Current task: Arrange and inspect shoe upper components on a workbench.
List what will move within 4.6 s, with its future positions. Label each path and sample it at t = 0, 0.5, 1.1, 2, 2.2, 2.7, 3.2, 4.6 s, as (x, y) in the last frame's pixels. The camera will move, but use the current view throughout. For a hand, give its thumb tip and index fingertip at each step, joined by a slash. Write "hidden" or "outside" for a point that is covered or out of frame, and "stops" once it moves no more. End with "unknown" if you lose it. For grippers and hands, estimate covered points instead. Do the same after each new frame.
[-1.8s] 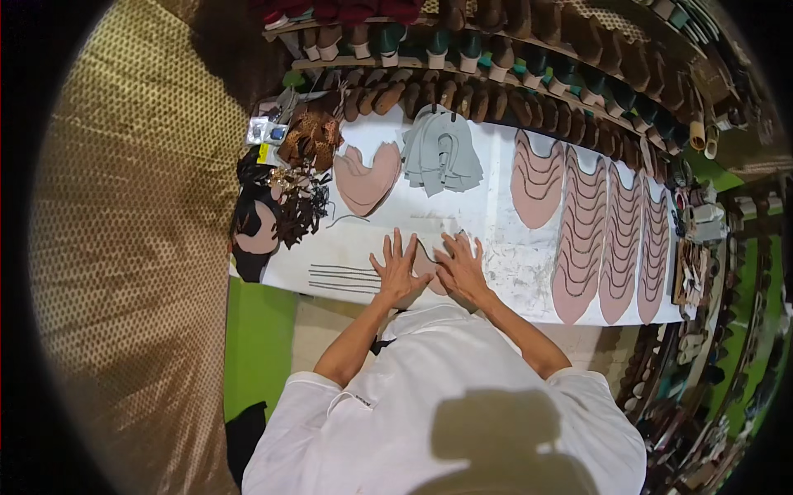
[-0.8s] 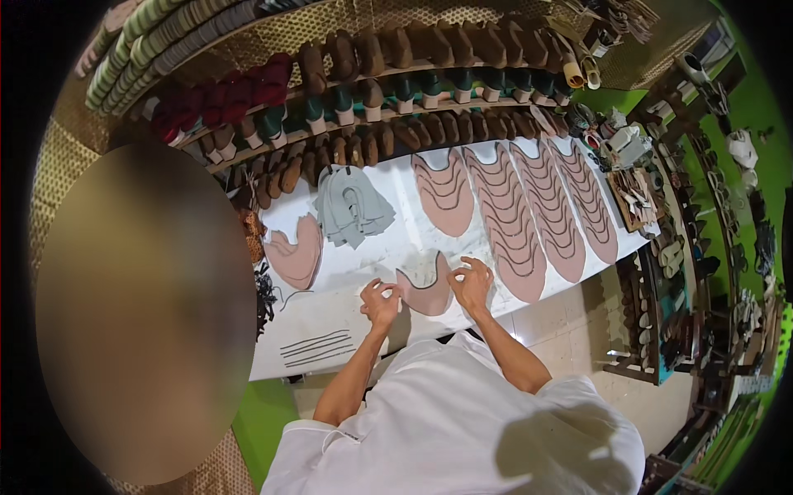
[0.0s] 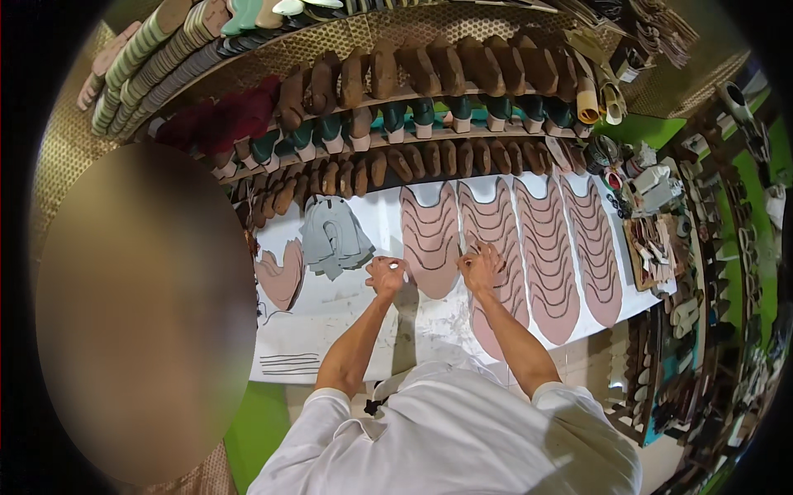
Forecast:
pink U-shaped shoe upper: (281, 285) (281, 285) (281, 285) (281, 285) (281, 285) (278, 283) (270, 268) (350, 349)
left hand: (403, 264)/(398, 264) (405, 260)/(401, 260) (405, 262)/(397, 255) (334, 317)/(325, 309) (308, 326)/(303, 321) (290, 323)/(288, 318) (300, 303)/(299, 291) (305, 358)/(300, 345)
right hand: (457, 262)/(461, 261) (456, 262)/(460, 262) (453, 266)/(459, 253) (368, 295)/(367, 288) (327, 303)/(324, 296) (296, 296)/(299, 293) (282, 243)/(284, 240) (368, 358)/(371, 356)

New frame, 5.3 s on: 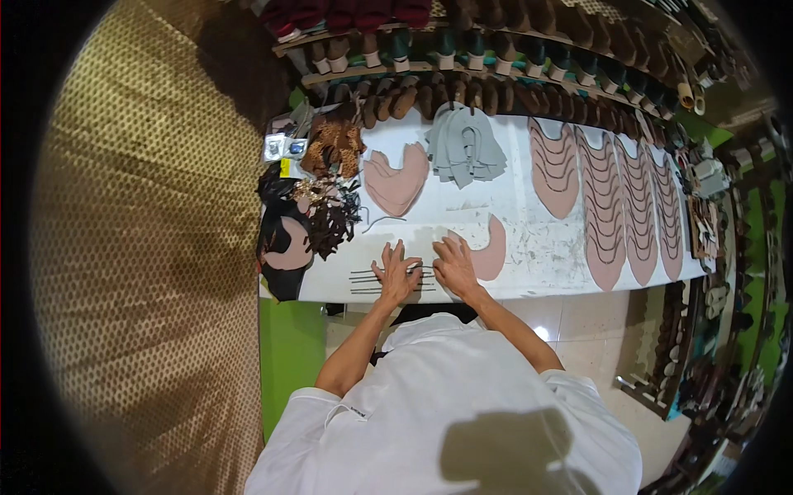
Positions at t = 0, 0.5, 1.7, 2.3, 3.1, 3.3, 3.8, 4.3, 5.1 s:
thin black trim strip: (409, 267) (417, 267) (434, 259) (482, 260) (482, 253) (484, 254) (481, 252) (475, 249) (476, 247)
left hand: (420, 273)/(420, 262) (418, 268)/(424, 256) (440, 274)/(440, 266) (452, 266)/(451, 261) (444, 256)/(446, 243) (446, 254)/(447, 242) (448, 250)/(448, 241) (449, 250)/(446, 244) (446, 250)/(450, 237)
right hand: (435, 269)/(437, 267) (435, 269)/(437, 268) (445, 262)/(449, 257) (521, 274)/(524, 274) (493, 260)/(494, 256) (460, 255)/(462, 249) (461, 244)/(464, 244) (455, 238)/(458, 240) (458, 239)/(461, 237)

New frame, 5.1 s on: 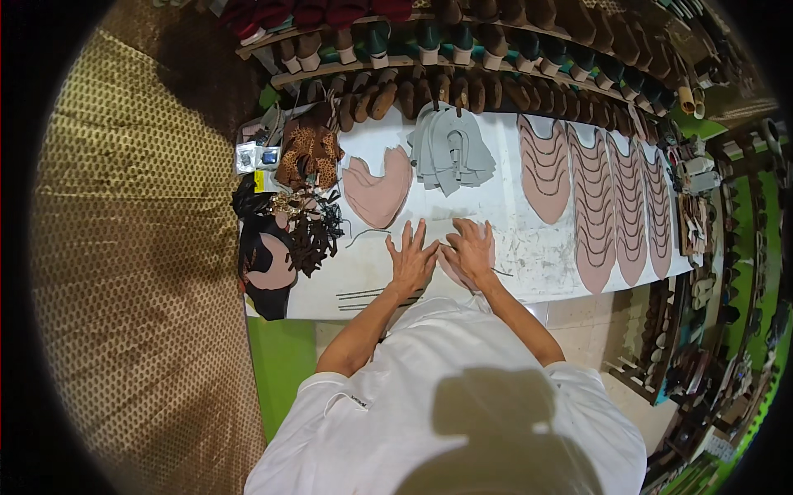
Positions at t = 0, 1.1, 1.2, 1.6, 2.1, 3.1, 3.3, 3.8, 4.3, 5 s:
left hand: (434, 257)/(437, 243) (436, 259)/(436, 240) (436, 259)/(437, 240) (435, 259)/(442, 243) (439, 258)/(442, 243) (441, 260)/(447, 248) stops
right hand: (446, 247)/(449, 244) (458, 253)/(462, 254) (458, 253)/(462, 255) (457, 254)/(461, 256) (456, 255)/(459, 256) (456, 255)/(458, 255) (456, 258)/(458, 257) (455, 257)/(457, 256) (458, 260)/(461, 256) (461, 267)/(463, 267)

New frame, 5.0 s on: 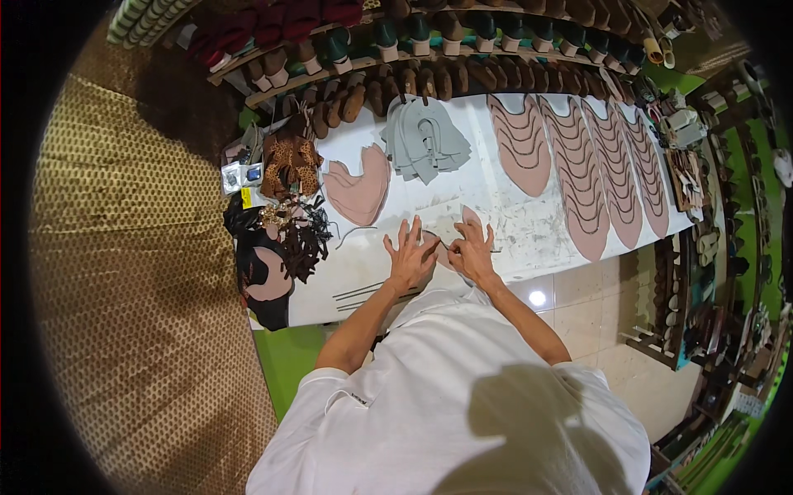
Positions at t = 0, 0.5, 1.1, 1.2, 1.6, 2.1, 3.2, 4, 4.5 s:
right hand: (452, 254)/(454, 254) (454, 251)/(456, 251) (449, 251)/(454, 249) (448, 254)/(454, 254) (448, 254)/(455, 253) (450, 256)/(455, 256) (454, 249)/(457, 247) (462, 260)/(465, 251) (469, 249)/(472, 248)

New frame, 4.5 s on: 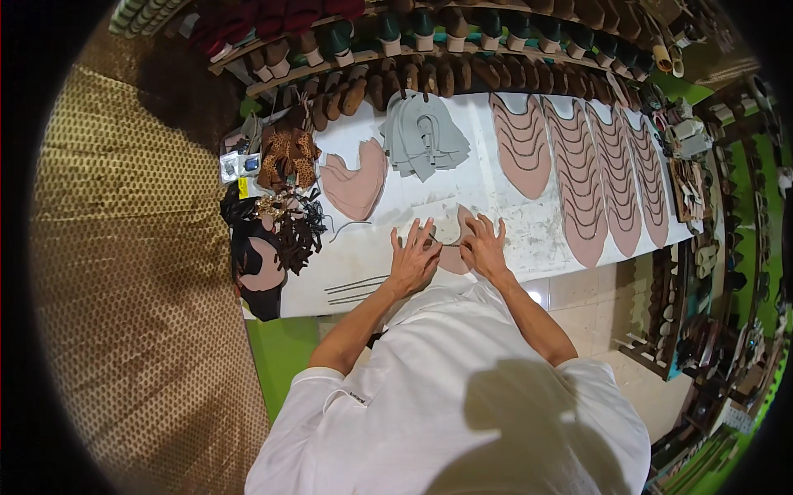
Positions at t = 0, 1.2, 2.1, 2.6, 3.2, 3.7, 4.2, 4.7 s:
left hand: (436, 260)/(440, 246) (440, 261)/(448, 245) (447, 262)/(450, 243) (448, 263)/(451, 244) (449, 266)/(453, 242) (450, 263)/(453, 240) (451, 259)/(456, 239) (454, 257)/(459, 235)
right hand: (464, 248)/(466, 248) (462, 243)/(466, 240) (469, 251)/(473, 247) (472, 235)/(477, 232) (472, 232)/(475, 230) (469, 229)/(472, 226) (467, 228)/(469, 224) (466, 225)/(467, 222)

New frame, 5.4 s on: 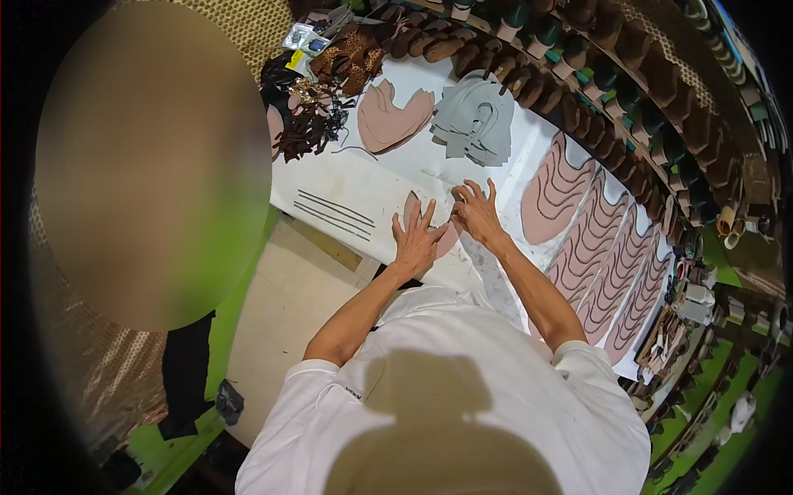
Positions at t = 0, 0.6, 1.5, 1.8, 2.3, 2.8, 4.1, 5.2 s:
left hand: (431, 243)/(446, 226) (434, 243)/(449, 225) (441, 236)/(451, 219) (441, 235)/(452, 218) (442, 235)/(453, 216) (443, 231)/(452, 214) (448, 231)/(455, 211) (416, 242)/(417, 220)
right hand: (459, 218)/(456, 215) (460, 219)/(461, 214) (457, 213)/(459, 209) (461, 212)/(465, 209) (461, 208)/(464, 206) (465, 206)/(468, 205) (465, 201)/(469, 201) (455, 231)/(451, 217)

